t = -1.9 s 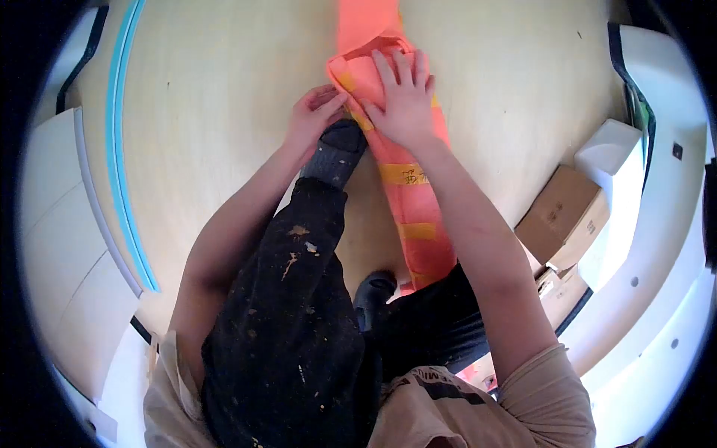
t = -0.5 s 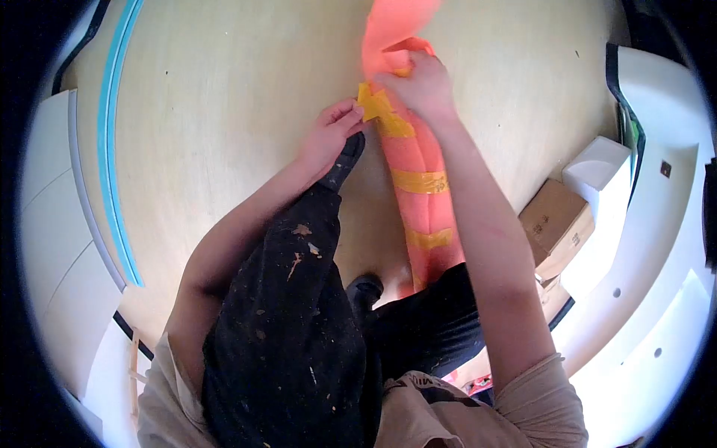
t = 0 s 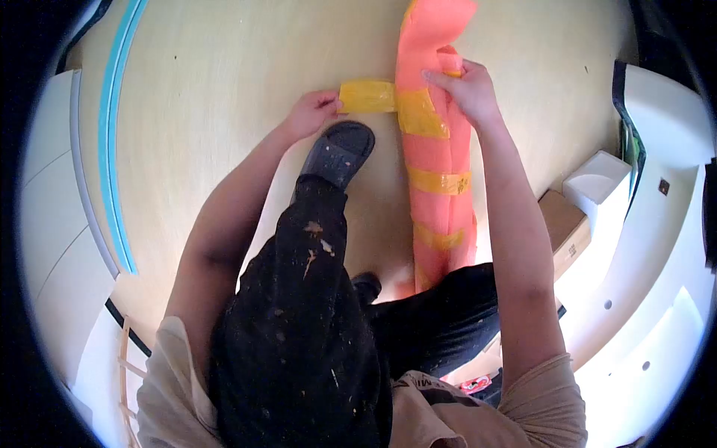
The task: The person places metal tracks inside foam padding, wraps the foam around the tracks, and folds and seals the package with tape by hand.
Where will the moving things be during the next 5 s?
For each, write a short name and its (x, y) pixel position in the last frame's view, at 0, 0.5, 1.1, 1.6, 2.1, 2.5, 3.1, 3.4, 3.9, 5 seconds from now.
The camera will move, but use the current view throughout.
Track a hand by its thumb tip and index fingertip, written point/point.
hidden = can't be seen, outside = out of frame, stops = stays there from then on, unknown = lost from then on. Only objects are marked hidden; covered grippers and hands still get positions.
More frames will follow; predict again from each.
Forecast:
orange foam-wrapped package: (437, 159) (444, 169) (467, 200) (425, 199) (402, 194) (402, 194) (402, 194) (402, 194) (402, 194) (433, 121)
yellow tape strip with label scrap: (387, 101) (399, 106) (371, 73) outside (416, 16) (407, 30) (374, 142) (377, 133) (319, 150) (398, 147)
left hand: (340, 104)/(345, 105) (368, 88)/(366, 68) (370, 39)/(374, 35) outside outside outside (291, 141)/(297, 136) (298, 133)/(308, 98) (276, 116)/(282, 110) (374, 63)/(368, 56)
right hand: (427, 74)/(431, 65) (426, 80)/(432, 70) (374, 136)/(384, 119) (333, 145)/(338, 128) (404, 107)/(395, 82) (430, 94)/(402, 76) (399, 146)/(405, 138) (413, 134)/(418, 124) (372, 180)/(373, 168) (405, 145)/(409, 123)

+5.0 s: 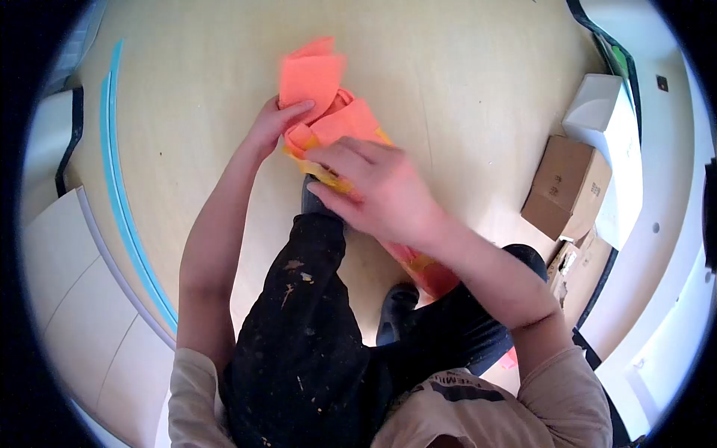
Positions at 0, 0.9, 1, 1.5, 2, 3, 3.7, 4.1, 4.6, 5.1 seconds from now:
orange foam-wrapped package: (364, 132) (387, 188) (387, 187) (385, 204) (393, 209) (398, 201) (396, 203) (388, 220) (417, 186) (422, 185)
yellow tape strip with label scrap: (325, 175) (338, 129) (345, 141) (296, 148) (340, 129) (341, 127) (335, 127) (327, 136) (389, 94) (390, 92)
left hand: (310, 98)/(309, 92) (335, 137)/(330, 127) (327, 151)/(322, 140) (281, 174)/(272, 162) (339, 122)/(318, 110) (343, 124)/(336, 102) (346, 122)/(331, 95) (304, 116)/(316, 127) (339, 123)/(339, 111) (375, 166)/(360, 147)
right hand: (333, 170)/(323, 151) (327, 88)/(316, 79) (329, 93)/(313, 84) (356, 145)/(336, 125) (360, 157)/(349, 130) (360, 107)/(378, 115) (367, 109)/(369, 93) (343, 175)/(365, 111) (401, 144)/(396, 100) (406, 137)/(398, 103)

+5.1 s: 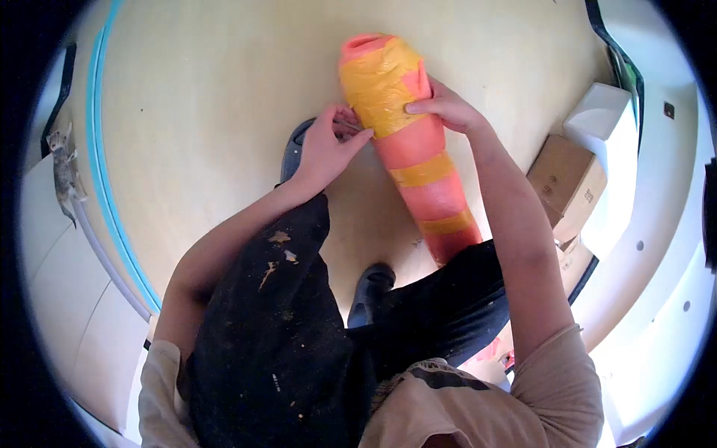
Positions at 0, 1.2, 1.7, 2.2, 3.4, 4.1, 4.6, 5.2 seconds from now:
orange foam-wrapped package: (417, 160) (427, 161) (427, 162) (423, 165) (426, 166) (427, 164) (431, 166) (426, 162)
long yellow tape strip: (389, 115) hidden (394, 114) (396, 116) (410, 117) (409, 110) (403, 122) (397, 115)
left hand: (367, 134)/(353, 113) (416, 120)/(419, 95) (393, 107)/(422, 66) (398, 109)/(415, 82) (405, 122)/(411, 93) (403, 115)/(410, 92) (407, 106)/(410, 86) (391, 102)/(406, 87)
right hand: (405, 108)/(400, 73) (412, 75)/(400, 64) (430, 120)/(426, 109) (428, 117)/(432, 114) (431, 130)/(427, 118) (430, 124)/(429, 118) (428, 99)/(428, 91) (417, 109)/(426, 116)

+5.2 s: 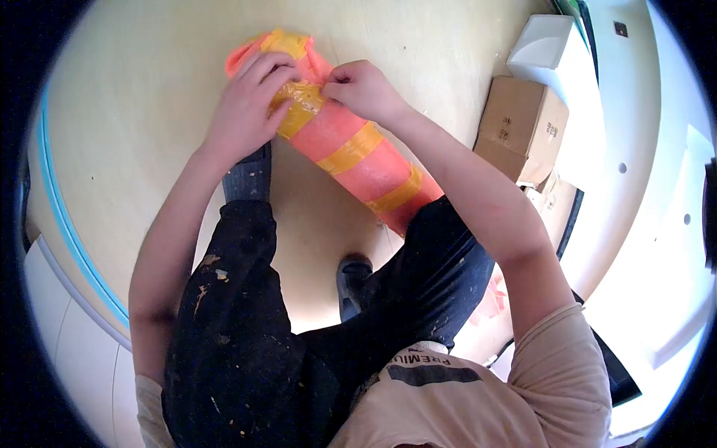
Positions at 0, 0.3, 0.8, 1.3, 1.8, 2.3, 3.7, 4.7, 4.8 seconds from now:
orange foam-wrapped package: (345, 143) (346, 144) (337, 162) (331, 154) (337, 145) (335, 150) (340, 157) (367, 114) (371, 110)
yellow tape strip with label scrap: (285, 44) (286, 41) (287, 39) (281, 44) (284, 45) (284, 46) (282, 47) (334, 9) (339, 6)
long yellow tape strip: (300, 106) (295, 105) (285, 110) (297, 101) (293, 95) (288, 96) (249, 142) (234, 130) (199, 127)
left hand: (287, 96)/(296, 75) (286, 97)/(299, 63) (277, 96)/(299, 73) (298, 125)/(292, 94) (298, 98)/(289, 91) (296, 103)/(289, 94) (229, 162)/(238, 158) (181, 167)/(187, 163) (147, 180)/(153, 174)
right hand: (322, 92)/(337, 96) (310, 79)/(316, 86) (298, 117)/(314, 117) (302, 96)/(316, 99) (315, 84)/(312, 97) (302, 80)/(304, 86) (302, 136)/(273, 74) (354, 65)/(355, 16) (357, 59)/(359, 15)

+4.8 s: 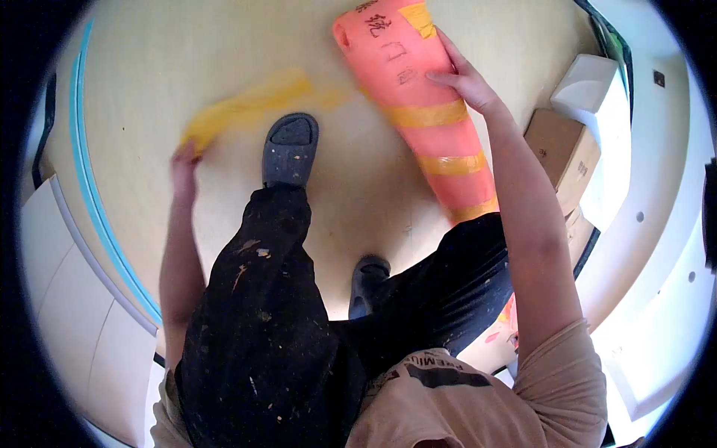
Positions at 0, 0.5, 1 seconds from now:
orange foam-wrapped package: (430, 123) (428, 120) (386, 140)
yellow tape strip with label scrap: (417, 19) (414, 19) (354, 44)
long yellow tape strip: (252, 104) (171, 58) (261, 60)
left hand: (190, 146)/(196, 141) (139, 107)/(171, 85) (233, 75)/(272, 52)
right hand: (427, 74)/(432, 32) (443, 81)/(433, 78) (377, 155)/(419, 97)

